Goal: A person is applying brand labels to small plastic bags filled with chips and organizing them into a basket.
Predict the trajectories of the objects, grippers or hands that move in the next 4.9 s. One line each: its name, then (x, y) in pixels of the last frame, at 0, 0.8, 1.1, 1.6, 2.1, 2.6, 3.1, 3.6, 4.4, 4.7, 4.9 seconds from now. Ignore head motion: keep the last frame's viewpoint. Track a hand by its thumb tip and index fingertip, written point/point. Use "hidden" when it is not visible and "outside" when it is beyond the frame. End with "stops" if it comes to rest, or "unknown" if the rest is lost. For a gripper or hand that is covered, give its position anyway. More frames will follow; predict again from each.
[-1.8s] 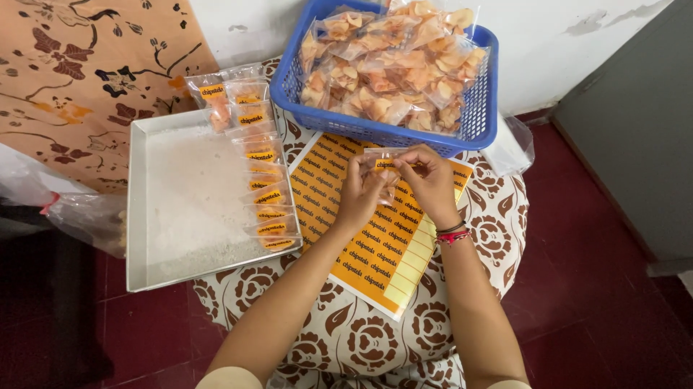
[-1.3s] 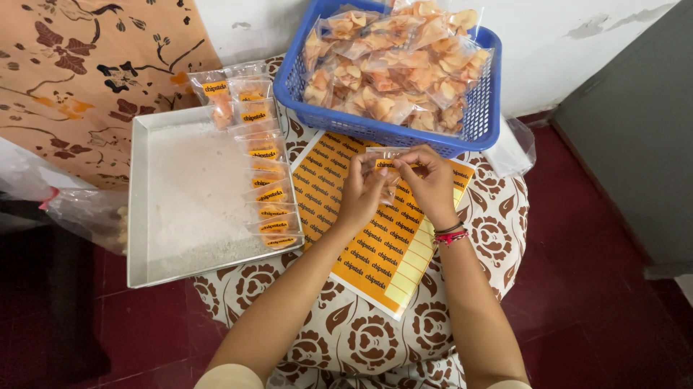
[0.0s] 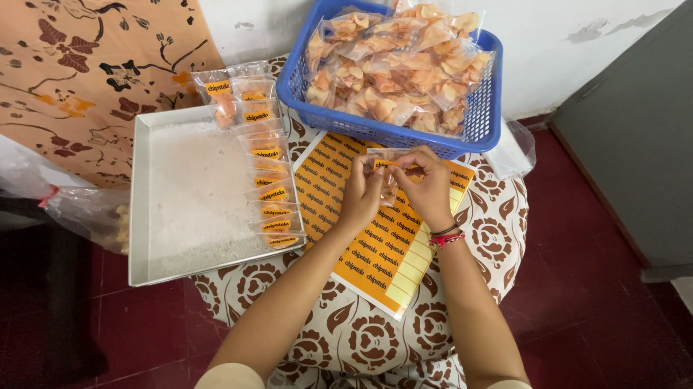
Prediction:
left hand: (383, 168)/(384, 163) (380, 167)/(381, 163) (380, 168)/(380, 163) (390, 170)/(386, 172) (382, 164)/(387, 174) (387, 174)/(390, 172) (387, 176)/(389, 165) (392, 180)/(391, 173) (392, 176)/(391, 173) (390, 172)/(391, 171) (386, 170)/(389, 171)
right hand: (388, 166)/(393, 166) (391, 165)/(397, 162) (390, 165)/(416, 146) (391, 169)/(397, 162) (396, 168)/(398, 163) (396, 166)/(399, 163) (397, 169)/(401, 165) (396, 178)/(399, 175) (396, 177)/(402, 178) (399, 175)/(402, 173) (399, 174)/(402, 171)

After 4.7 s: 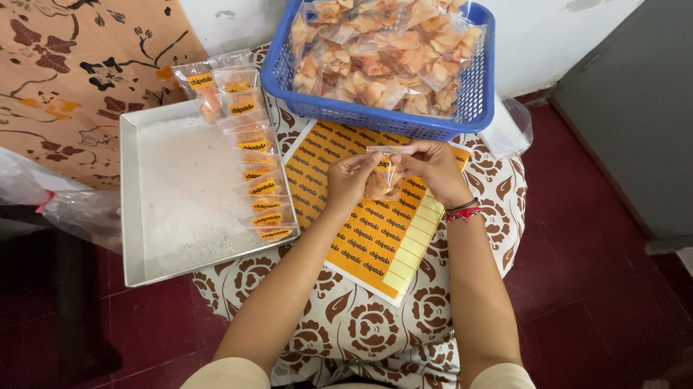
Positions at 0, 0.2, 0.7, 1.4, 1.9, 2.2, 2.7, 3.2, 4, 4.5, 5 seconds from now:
small labeled bag of chips: (384, 174) (383, 174) (382, 170) (388, 158) (387, 162) (386, 163) (399, 168) (398, 163) (383, 163) stops
right hand: (391, 160)/(394, 158) (391, 159)/(394, 157) (390, 155)/(392, 156) (393, 157)/(396, 157) (397, 158)/(396, 157) (398, 161)/(393, 159) (398, 145)/(396, 145) (408, 138)/(407, 142) (398, 148)/(393, 141) (392, 154)/(394, 156) (391, 151)/(393, 156)

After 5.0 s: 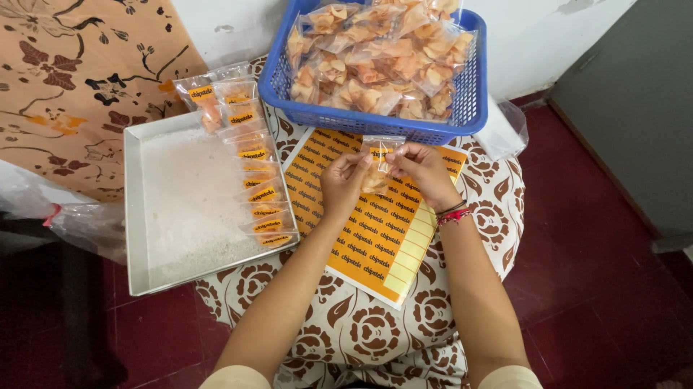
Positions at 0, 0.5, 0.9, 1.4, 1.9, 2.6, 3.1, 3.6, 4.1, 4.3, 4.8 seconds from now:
left hand: (371, 159)/(369, 160) (372, 159)/(368, 159) (368, 158)/(366, 159) (381, 165)/(373, 162) (375, 161)/(370, 162) (374, 162)/(370, 161) (381, 172)/(374, 165) (378, 164)/(376, 161) (372, 161)/(377, 160) (385, 168)/(379, 161) (376, 167)/(375, 159)

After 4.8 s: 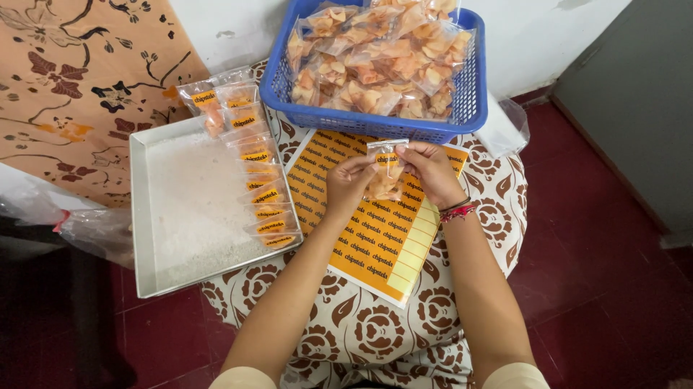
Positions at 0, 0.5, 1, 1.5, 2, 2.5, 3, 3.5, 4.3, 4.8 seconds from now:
small labeled bag of chips: (386, 171) (380, 172) (380, 172) (382, 172) (382, 168) (386, 165) (390, 161) (401, 167) (197, 111) (201, 122)
left hand: (376, 167)/(375, 159) (380, 172)/(374, 164) (377, 173)/(372, 165) (382, 173)/(374, 165) (378, 164)/(372, 159) (364, 158)/(371, 154) (374, 156)/(359, 145) (402, 186)/(386, 168) (196, 123)/(185, 116) (211, 134)/(179, 108)
right hand: (397, 150)/(391, 150) (390, 156)/(386, 154) (391, 155)/(387, 154) (388, 155)/(385, 154) (388, 159)/(387, 151) (392, 153)/(390, 146) (402, 145)/(398, 143) (438, 115)/(420, 142) (424, 129)/(386, 153) (417, 131)/(385, 155)

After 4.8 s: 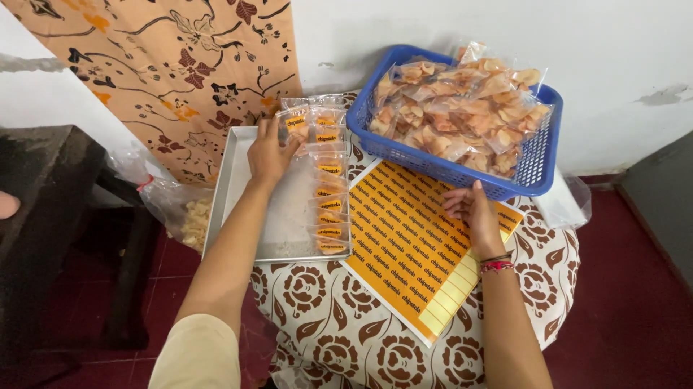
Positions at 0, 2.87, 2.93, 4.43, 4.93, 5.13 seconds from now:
left hand: (298, 141)/(280, 115) (523, 304)/(534, 274) (530, 267)/(526, 282) (515, 232)/(509, 214) stops
right hand: (483, 182)/(446, 196) (473, 200)/(462, 220) (488, 202)/(480, 227) (512, 226)/(508, 220) stops

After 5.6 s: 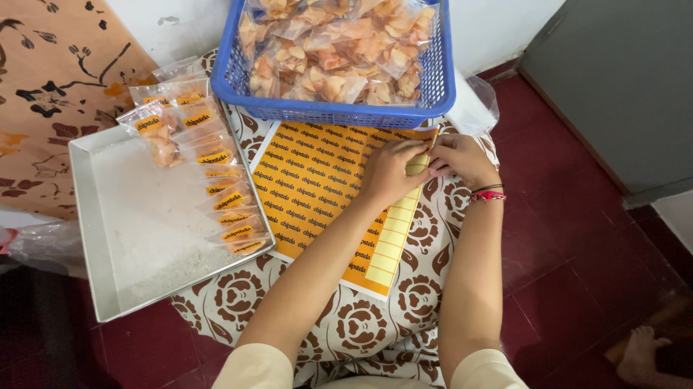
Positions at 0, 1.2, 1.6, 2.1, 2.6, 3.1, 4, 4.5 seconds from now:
orange brand label: (427, 136) (427, 135) (428, 135) (431, 133) (432, 135) (433, 138) (420, 116) hidden
left hand: (431, 168)/(429, 149) (433, 166)/(426, 140) (431, 167)/(422, 137) (431, 165)/(422, 130) (425, 157)/(430, 129) (426, 160)/(431, 130) (378, 166)/(375, 148) (375, 169)/(370, 152)
right hand: (429, 154)/(426, 154) (426, 145)/(429, 146) (420, 140)/(427, 145) (426, 136)/(440, 137) (430, 128)/(431, 134) (432, 131)/(427, 133) (428, 121)/(427, 118) (354, 98)/(345, 64)

